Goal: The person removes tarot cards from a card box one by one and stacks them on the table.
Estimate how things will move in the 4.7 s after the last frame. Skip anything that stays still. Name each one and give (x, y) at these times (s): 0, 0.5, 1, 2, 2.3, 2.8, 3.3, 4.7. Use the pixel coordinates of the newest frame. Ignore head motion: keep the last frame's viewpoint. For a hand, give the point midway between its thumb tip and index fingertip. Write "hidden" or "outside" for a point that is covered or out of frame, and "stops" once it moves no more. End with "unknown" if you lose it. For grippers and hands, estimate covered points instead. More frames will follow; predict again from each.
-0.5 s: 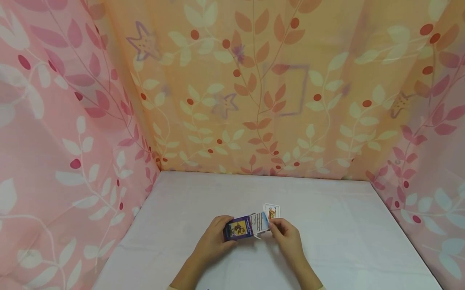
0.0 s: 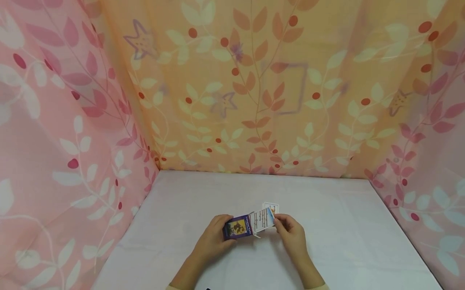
card with printed text: (263, 221) (264, 219) (266, 218) (271, 214) (275, 211) (276, 209) (273, 211) (272, 212)
right hand: (273, 220) (277, 218) (281, 216) (286, 207) (289, 203) (285, 199) (281, 199) (276, 200)

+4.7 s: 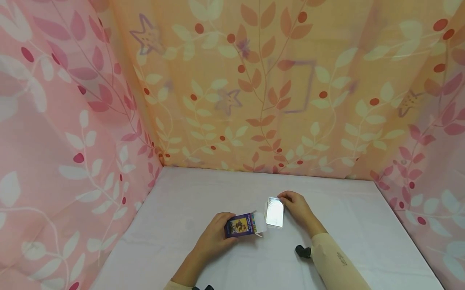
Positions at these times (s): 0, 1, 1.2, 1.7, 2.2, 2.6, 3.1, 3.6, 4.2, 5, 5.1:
right hand: (279, 199) (278, 201) (278, 202) (277, 202) (279, 199) (279, 202) (272, 213) (267, 220) (261, 224) (257, 231) (256, 231)

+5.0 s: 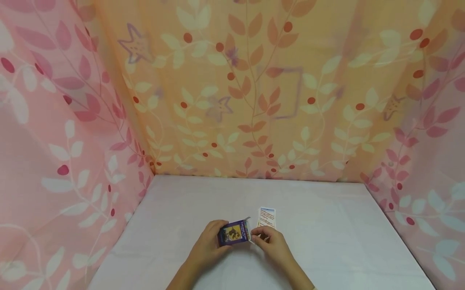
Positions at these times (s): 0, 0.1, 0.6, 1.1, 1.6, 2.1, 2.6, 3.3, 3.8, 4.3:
tarot card with red figure on grass: hidden hidden hidden hidden (249, 229) (250, 227) (251, 226) (253, 224) (255, 222) (257, 221)
right hand: (250, 237) (250, 238) (249, 238) (249, 239) (249, 238) (253, 234) (256, 230) (262, 225) (265, 223) (269, 221)

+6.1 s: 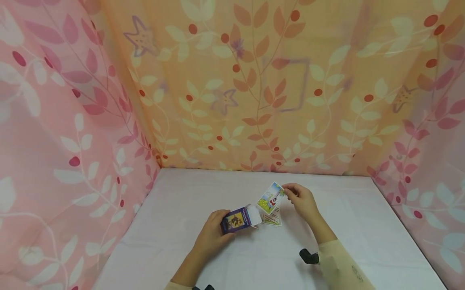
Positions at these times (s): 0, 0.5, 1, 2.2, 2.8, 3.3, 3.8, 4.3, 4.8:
tarot card with red figure on grass: (272, 198) (274, 200) (272, 206) (272, 210) stops
right hand: (283, 190) (282, 189) (277, 193) (275, 198) stops

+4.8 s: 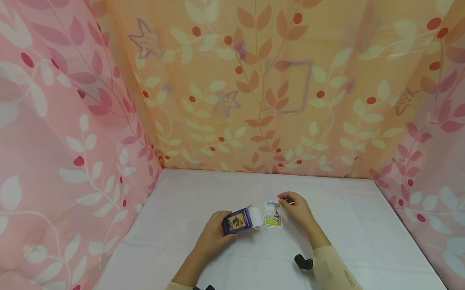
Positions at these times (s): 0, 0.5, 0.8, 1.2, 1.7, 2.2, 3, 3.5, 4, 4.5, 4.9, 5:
right hand: (279, 200) (276, 210) (275, 215) (270, 219) (264, 225) (259, 227) (256, 228) (255, 229) (255, 230) (258, 229) stops

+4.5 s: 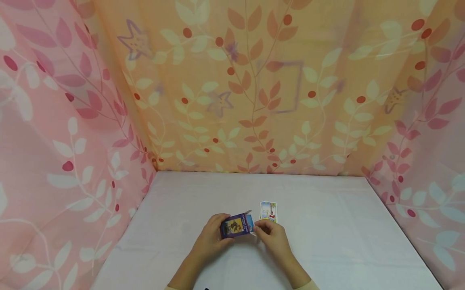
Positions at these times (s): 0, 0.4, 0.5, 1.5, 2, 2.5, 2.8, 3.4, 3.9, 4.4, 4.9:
blue illustrated tarot card: (250, 222) (250, 222) (251, 222) (254, 219) (255, 217) (257, 217) (259, 215) (262, 214) (270, 213) (276, 212) (275, 215)
right hand: (253, 229) (254, 227) (255, 226) (263, 221) (266, 219) (269, 217) (272, 215) (278, 212) (284, 209) (289, 205) (284, 204)

